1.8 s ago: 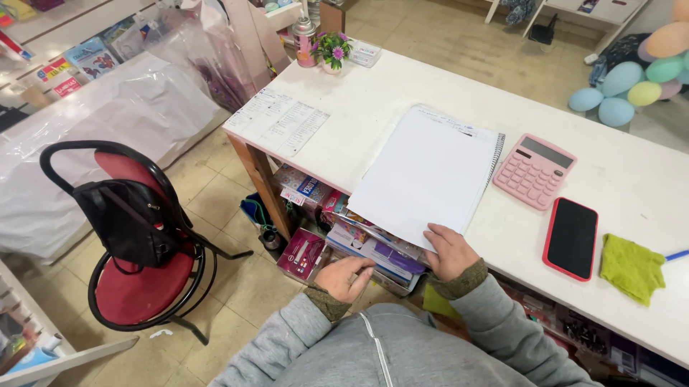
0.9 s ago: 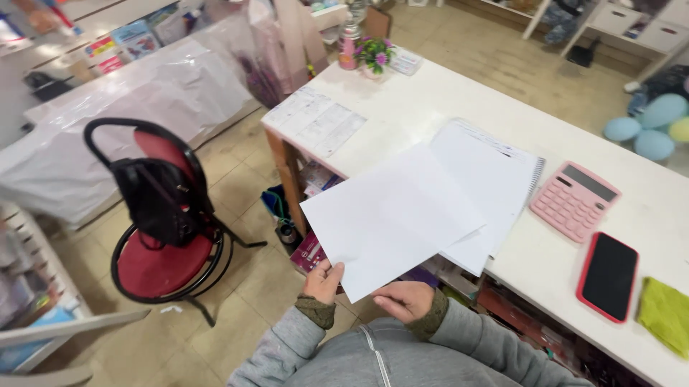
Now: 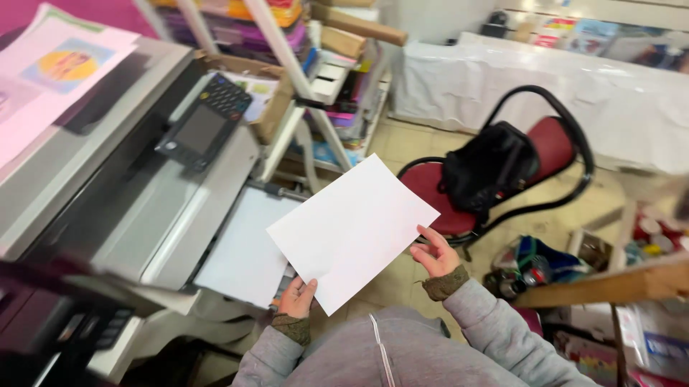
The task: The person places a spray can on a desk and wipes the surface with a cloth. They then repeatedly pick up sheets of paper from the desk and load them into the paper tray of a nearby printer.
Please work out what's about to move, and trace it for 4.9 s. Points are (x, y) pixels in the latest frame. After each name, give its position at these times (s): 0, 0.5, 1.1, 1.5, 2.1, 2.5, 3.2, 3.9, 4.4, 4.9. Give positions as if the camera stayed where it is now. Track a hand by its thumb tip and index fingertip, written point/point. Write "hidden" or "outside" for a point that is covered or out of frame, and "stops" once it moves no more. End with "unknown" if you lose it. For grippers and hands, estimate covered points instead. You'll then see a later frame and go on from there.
white paper sheet: (353, 231) (265, 255) (256, 252) (254, 256) stops
left hand: (313, 280)/(314, 272) (253, 311)/(250, 314) (271, 296)/(250, 292) (284, 290)/(255, 289) (290, 271)/(278, 261) (373, 283)/(374, 267) outside outside outside outside
right hand: (415, 251)/(420, 227) (316, 240)/(306, 223) (296, 250)/(284, 235) (289, 252)/(282, 227) (304, 246)/(298, 234) (394, 276)/(392, 271) outside outside outside outside

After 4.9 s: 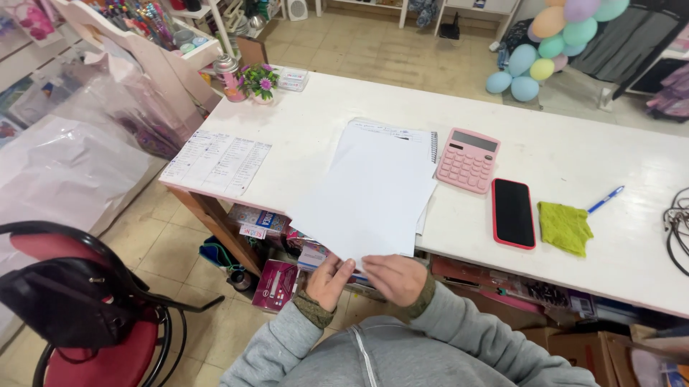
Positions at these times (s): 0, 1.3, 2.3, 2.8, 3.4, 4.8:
white paper sheet: (364, 201) outside outside outside outside hidden
left hand: (351, 263)/(353, 256) outside outside outside outside (260, 375)/(257, 353)
right hand: (373, 270)/(372, 259) outside outside outside outside (296, 375)/(288, 356)

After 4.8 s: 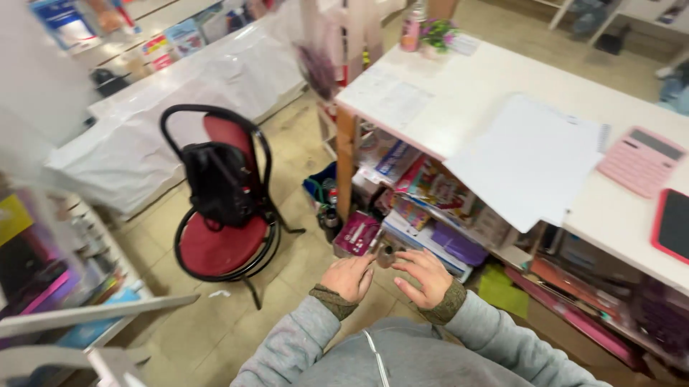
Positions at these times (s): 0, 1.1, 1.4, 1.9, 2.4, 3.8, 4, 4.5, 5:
white paper sheet: (523, 163) (432, 174) (325, 212) (168, 366) outside outside outside outside outside
left hand: (369, 272)/(371, 255) (396, 220)/(391, 217) (293, 268)/(291, 263) outside outside outside outside outside outside
right hand: (398, 283)/(395, 267) (451, 253)/(447, 245) (379, 253)/(368, 225) (235, 346)/(211, 330) outside outside outside outside (241, 378)/(226, 370)

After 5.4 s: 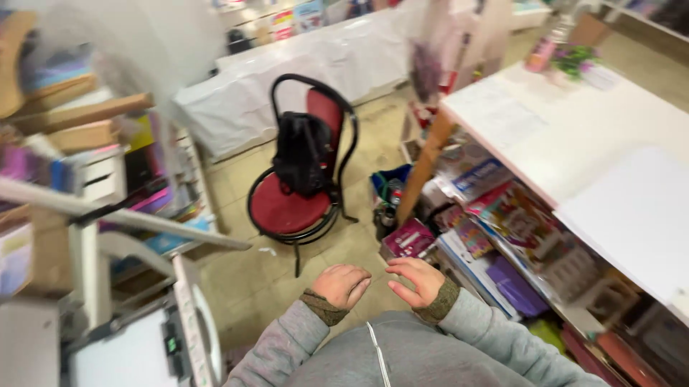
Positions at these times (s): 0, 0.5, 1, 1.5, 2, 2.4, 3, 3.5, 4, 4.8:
white paper sheet: (637, 226) (637, 226) (637, 226) (626, 223) (625, 221) (533, 204) (304, 263) (208, 352) (165, 369) (132, 376)
left hand: (367, 283)/(367, 277) (561, 272)/(562, 265) (604, 270)/(604, 265) (605, 266)/(600, 265) (597, 264)/(584, 271) (514, 241)/(506, 239) (289, 330)/(288, 325) outside outside outside
right hand: (393, 286)/(389, 271) (609, 280)/(624, 258) (644, 290)/(655, 275) (631, 285)/(639, 284) (624, 283)/(629, 279) (547, 286)/(542, 279) (362, 251)/(358, 247) (245, 308)/(244, 305) (202, 312)/(206, 310) (175, 318)/(176, 320)

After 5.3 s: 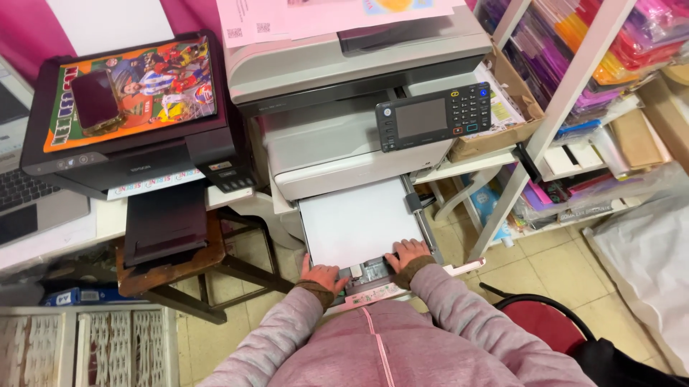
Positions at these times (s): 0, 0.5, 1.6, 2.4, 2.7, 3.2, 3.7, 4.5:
white paper sheet: hidden hidden hidden hidden hidden hidden outside (365, 312)
left hand: (347, 281)/(337, 270) (385, 300)/(389, 295) outside outside outside outside outside (316, 311)/(318, 307)
right hand: (389, 263)/(396, 246) (407, 332)/(414, 315) outside outside outside outside outside (409, 341)/(417, 323)

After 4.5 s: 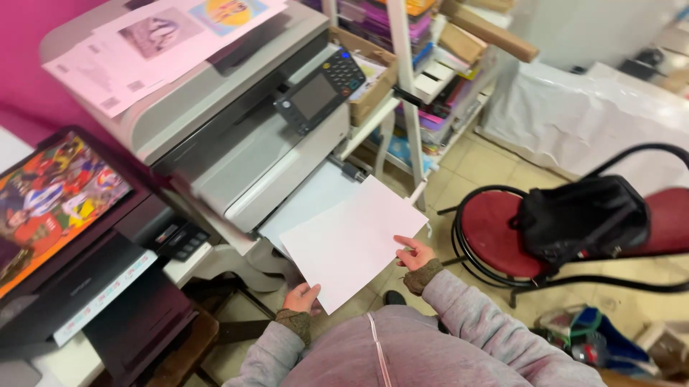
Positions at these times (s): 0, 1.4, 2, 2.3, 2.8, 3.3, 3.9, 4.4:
white paper sheet: (353, 242) (326, 208) (326, 210) (324, 209) (322, 206) (319, 209) (323, 214) hidden
left hand: (318, 283)/(319, 282) (346, 261)/(318, 253) (354, 261)/(334, 248) (351, 263)/(334, 244) (339, 264)/(322, 231) (339, 266)/(331, 235) (394, 254)/(397, 249) outside
right hand: (398, 251)/(396, 236) (360, 220)/(355, 211) (360, 228)/(361, 218) (358, 229)/(361, 218) (348, 230)/(362, 220) (346, 235)/(362, 227) (411, 269)/(412, 259) outside

